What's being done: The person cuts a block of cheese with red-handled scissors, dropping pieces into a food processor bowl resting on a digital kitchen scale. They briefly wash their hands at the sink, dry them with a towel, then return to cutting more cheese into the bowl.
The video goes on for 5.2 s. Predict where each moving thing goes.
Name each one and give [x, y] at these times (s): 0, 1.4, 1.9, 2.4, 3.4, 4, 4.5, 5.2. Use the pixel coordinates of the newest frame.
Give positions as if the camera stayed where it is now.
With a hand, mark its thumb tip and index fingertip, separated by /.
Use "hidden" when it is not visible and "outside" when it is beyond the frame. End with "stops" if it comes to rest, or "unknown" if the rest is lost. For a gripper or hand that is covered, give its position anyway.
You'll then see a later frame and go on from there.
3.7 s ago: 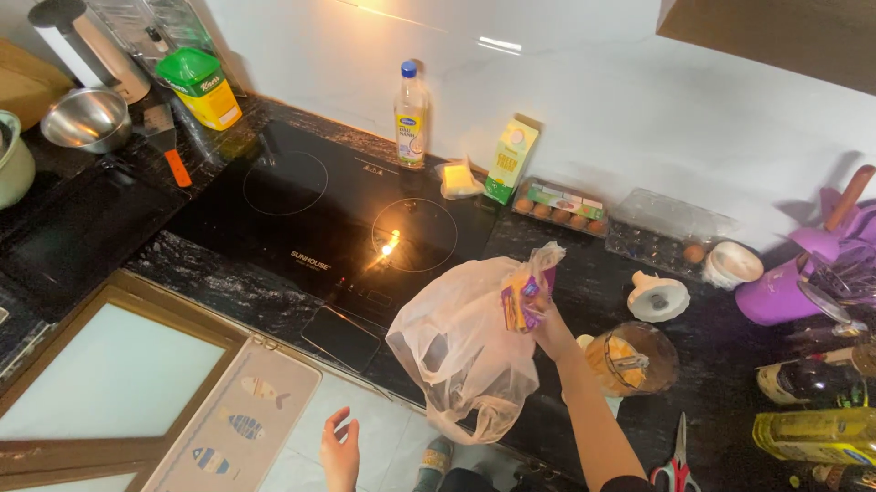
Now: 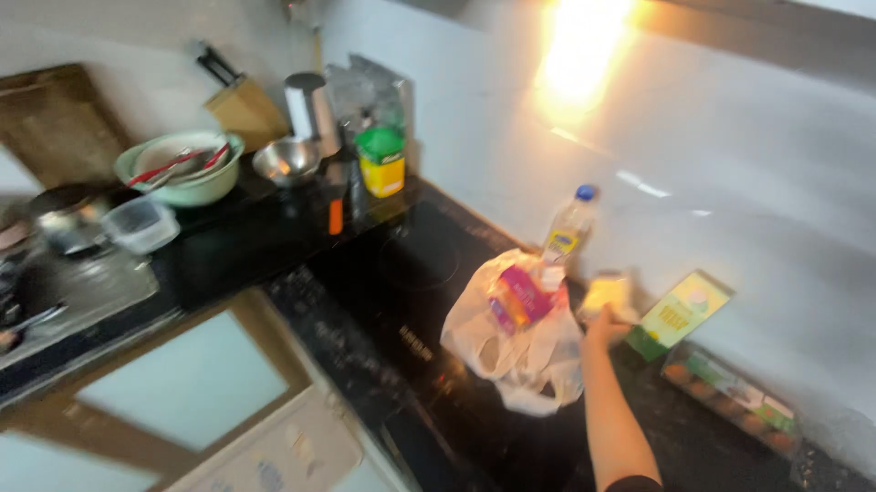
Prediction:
cheese block in clear plastic wrap: [608, 297] outside outside hidden hidden hidden hidden hidden
left hand: outside/[350, 466] [493, 402]/[487, 398] [400, 443]/[402, 418] outside outside outside outside outside
right hand: [608, 300]/[619, 307] outside outside outside outside outside outside outside

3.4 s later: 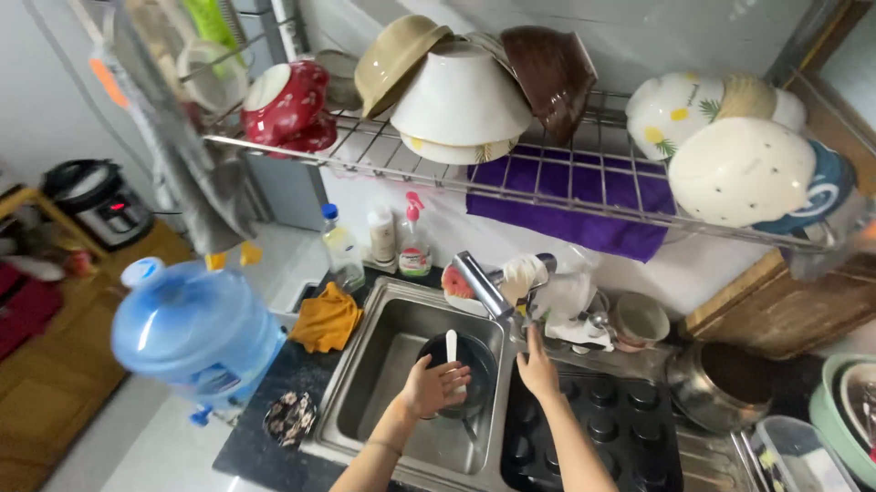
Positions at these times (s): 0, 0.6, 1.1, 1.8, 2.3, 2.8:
chrome faucet lever: [527, 328] [475, 301] [454, 293] stops
left hand: [428, 351]/[460, 359] [440, 334]/[446, 341] [431, 343]/[424, 342] [410, 326]/[411, 330] [412, 315]/[431, 327] [403, 325]/[402, 322]
right hand: [516, 346]/[530, 316] [469, 334]/[467, 310] [433, 327]/[427, 321] [412, 327]/[417, 326] stops

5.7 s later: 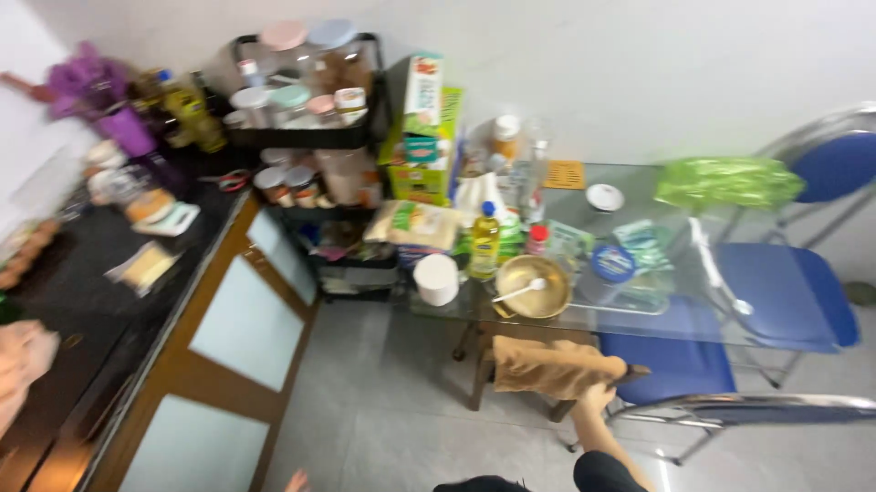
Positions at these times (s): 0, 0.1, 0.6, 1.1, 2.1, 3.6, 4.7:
brown hand towel: [554, 366] [553, 369] [567, 362] [584, 362] [665, 371] [585, 314] [588, 297]
left hand: [329, 458]/[326, 436] [363, 437]/[361, 413] [510, 371]/[530, 360] [579, 350]/[587, 341] [690, 347]/[684, 335] [556, 274]/[565, 277] [555, 296]/[560, 291]
right hand: [597, 368]/[593, 373] [613, 369]/[602, 367] [558, 361]/[555, 342] [604, 353]/[608, 332] [646, 371]/[631, 356] [678, 308]/[642, 301] [636, 291]/[653, 293]

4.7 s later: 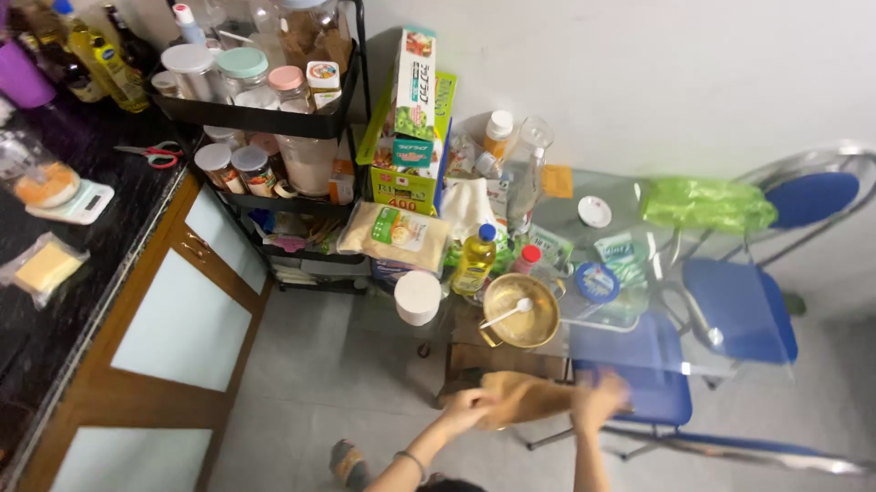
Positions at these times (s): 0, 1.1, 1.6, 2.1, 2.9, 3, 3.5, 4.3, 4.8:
cheese block in clear plastic wrap: [44, 268] [44, 268] [44, 268] [44, 268] outside outside outside outside outside
brown hand towel: [531, 398] [528, 354] hidden hidden hidden hidden hidden hidden hidden
left hand: [490, 408]/[497, 399] [483, 343]/[475, 319] [397, 376]/[396, 367] [104, 362]/[109, 366] outside outside outside outside outside
right hand: [587, 382]/[607, 382] [572, 341]/[577, 334] unknown

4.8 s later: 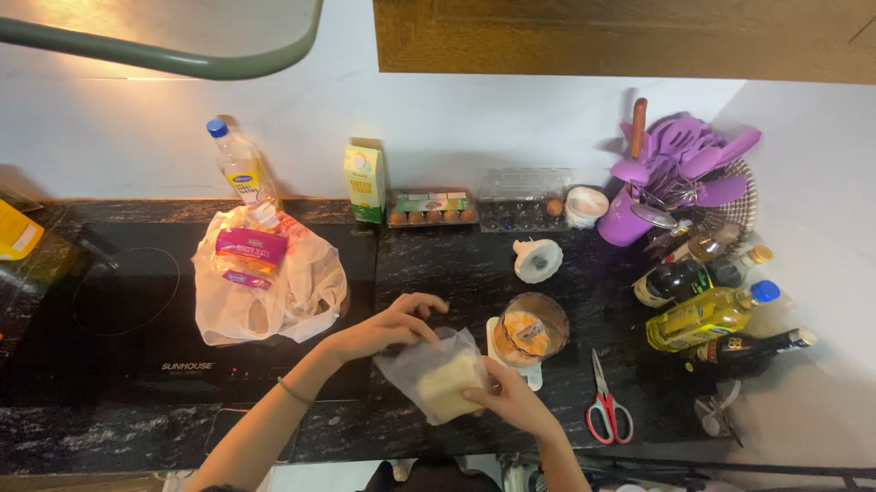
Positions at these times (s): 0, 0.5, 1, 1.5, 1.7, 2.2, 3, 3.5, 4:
cheese block in clear plastic wrap: [446, 384] [456, 400] [459, 401] [435, 373] [437, 382] stops
small piece of cheese: hidden hidden hidden [420, 299] [436, 311] [450, 319] [495, 301] [510, 309] [504, 307]
red-handled scissors: [605, 403] [605, 403] [605, 403] [605, 403] [605, 403] [605, 403] [581, 397] [507, 369] [503, 373]
left hand: [421, 341]/[430, 348] [437, 377]/[447, 372] [442, 381]/[457, 370] [423, 309]/[423, 298] [437, 313]/[446, 314] [449, 320]/[458, 315] [494, 303]/[499, 293] [510, 313]/[508, 305] [500, 308]/[500, 305]
right hand: [465, 395]/[461, 372] [470, 410]/[464, 386] [470, 412]/[469, 389] [448, 377]/[447, 370] [506, 385]/[514, 377] [520, 374]/[529, 380] [580, 407]/[584, 408] [494, 367]/[508, 374] [498, 359]/[496, 380]

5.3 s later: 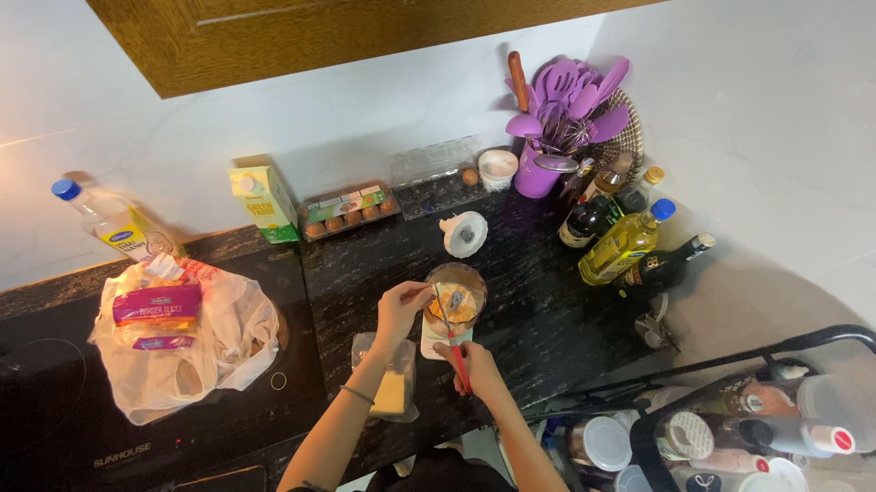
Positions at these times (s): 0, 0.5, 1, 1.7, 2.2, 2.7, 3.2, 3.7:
cheese block in clear plastic wrap: [390, 390] [390, 390] [390, 390] [372, 390] [371, 387] [362, 393] [366, 400] [379, 399]
red-handled scissors: [456, 351] [460, 347] [471, 339] [421, 396] [409, 378] [410, 374] [399, 356] [410, 344]
left hand: [430, 291]/[431, 288] [427, 291]/[429, 283] [430, 287]/[424, 278] [385, 357]/[382, 355] [357, 406]/[364, 394] [339, 387]/[347, 371] [345, 416]/[355, 374] [376, 413]/[366, 389]
right hand: [436, 346]/[453, 366] [442, 350]/[469, 365] [449, 359]/[496, 344] [404, 421]/[424, 387] [396, 392]/[410, 376] [397, 386]/[405, 375] [387, 370]/[397, 357] [386, 360]/[403, 356]

